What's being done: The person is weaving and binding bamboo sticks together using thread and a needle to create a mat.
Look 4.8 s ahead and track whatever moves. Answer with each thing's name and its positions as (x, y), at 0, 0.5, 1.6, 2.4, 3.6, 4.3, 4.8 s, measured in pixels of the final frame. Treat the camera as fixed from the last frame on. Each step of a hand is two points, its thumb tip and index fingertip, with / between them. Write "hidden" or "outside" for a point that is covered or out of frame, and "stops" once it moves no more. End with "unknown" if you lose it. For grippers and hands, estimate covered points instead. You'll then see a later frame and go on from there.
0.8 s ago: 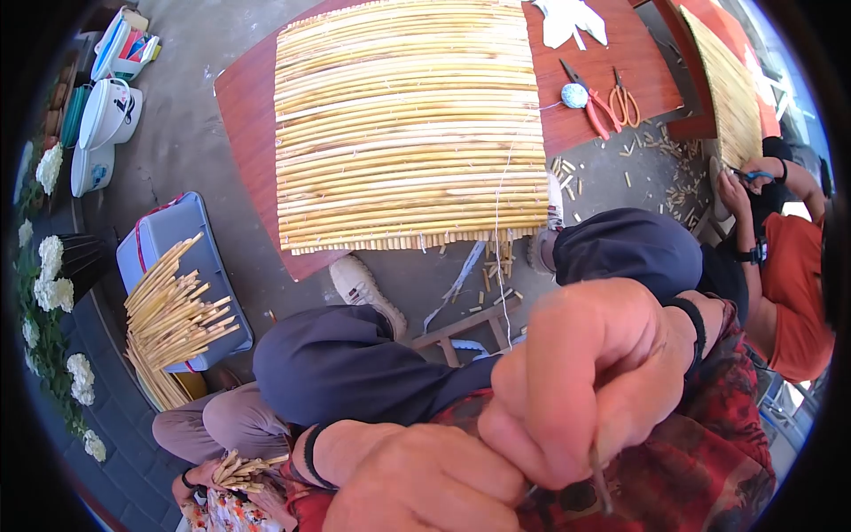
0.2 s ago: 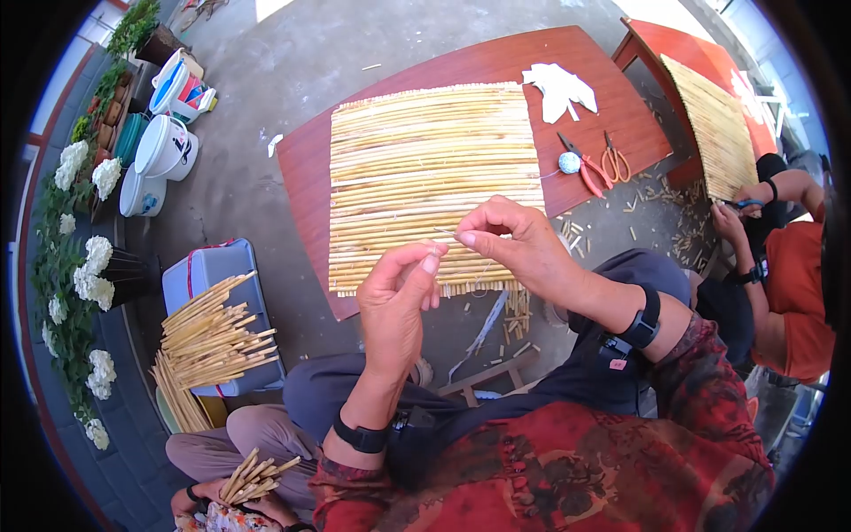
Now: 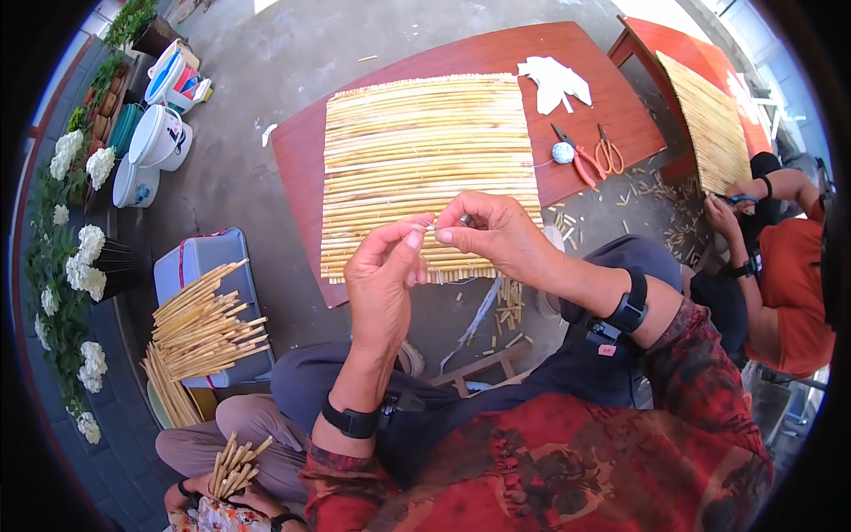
long metal needle: (440, 230) (431, 238) (458, 259) (466, 250) (474, 247) (452, 231) (457, 225)
thin white thread: (429, 227) (409, 219) (435, 229) (447, 218) (448, 221) (441, 223) (444, 229)
left hand: (407, 223)/(411, 214) (398, 219)/(403, 211) (430, 231)/(437, 219) (438, 227)/(446, 219) (443, 221)/(450, 212) (431, 225)/(436, 217) (433, 230)/(433, 228)
right hand: (435, 224)/(438, 225) (424, 234)/(401, 194) (440, 225)/(427, 220) (456, 200)/(424, 202) (451, 214)/(439, 213) (459, 229)/(453, 238) (467, 233)/(458, 238)

